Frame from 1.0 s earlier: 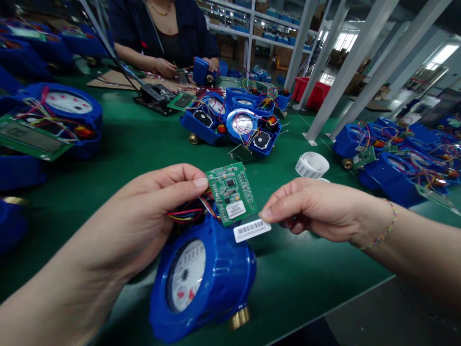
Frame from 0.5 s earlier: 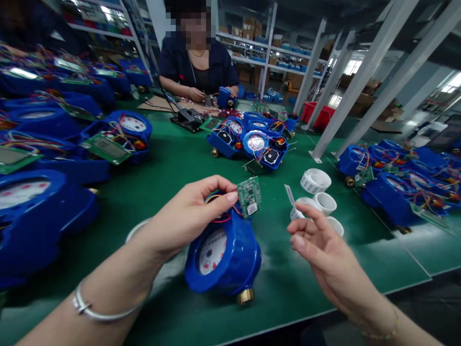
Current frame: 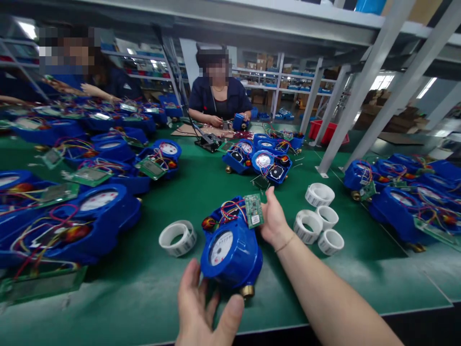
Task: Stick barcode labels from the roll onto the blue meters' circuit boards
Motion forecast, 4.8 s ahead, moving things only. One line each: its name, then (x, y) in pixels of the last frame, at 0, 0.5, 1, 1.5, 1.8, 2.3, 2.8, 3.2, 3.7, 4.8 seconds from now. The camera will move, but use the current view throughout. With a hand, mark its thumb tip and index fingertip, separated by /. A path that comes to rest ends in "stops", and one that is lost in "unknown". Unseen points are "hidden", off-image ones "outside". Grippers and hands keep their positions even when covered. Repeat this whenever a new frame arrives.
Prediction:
blue water meter: (230, 248) (244, 235) (251, 233) (259, 240) (261, 243) (260, 244) (259, 241) (264, 232) (264, 221) (264, 221)
green circuit board: (254, 210) (279, 261) (231, 273) (225, 260) (221, 253) (220, 257) (240, 296) (248, 269) (267, 283) (298, 254)
white barcode label: hidden hidden hidden (340, 237) (343, 238) (342, 240) (341, 240) (342, 237) (369, 239) (356, 209)
left hand: (228, 285)/(189, 258) (222, 220)/(225, 208) (229, 202)/(224, 196) (243, 288)/(236, 219) (211, 285)/(205, 232) (215, 267)/(211, 242) (261, 313)/(187, 309) (267, 291)/(202, 284) (294, 299)/(222, 323) (264, 248)/(260, 213)
right hand: (268, 183)/(258, 188) (328, 239)/(314, 224) (287, 258)/(329, 227) (276, 271)/(331, 248) (279, 272)/(333, 248) (279, 273)/(332, 249) (278, 275)/(331, 249) (282, 271)/(334, 246) (303, 323)/(354, 251) (324, 258)/(342, 216)

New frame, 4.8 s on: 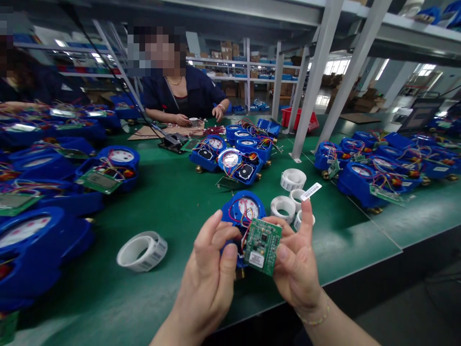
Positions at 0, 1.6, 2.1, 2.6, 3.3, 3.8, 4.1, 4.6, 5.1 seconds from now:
green circuit board: (262, 246) (239, 230) (240, 229) (240, 229) (235, 224) stops
white barcode label: (311, 191) (244, 272) (242, 268) (242, 269) (233, 277) (232, 268) (232, 267) (232, 266) (230, 264)
left hand: (228, 248)/(218, 213) (226, 237)/(223, 249) (226, 239)/(223, 247) (227, 239)/(223, 249) (225, 231)/(224, 241) stops
right hand: (282, 245)/(304, 200) (248, 271)/(272, 271) (244, 268)/(273, 268) (245, 268)/(270, 270) (250, 271)/(246, 278) (248, 264)/(244, 268) (246, 265)/(245, 270) (246, 264)/(244, 268) (242, 267)/(243, 267)

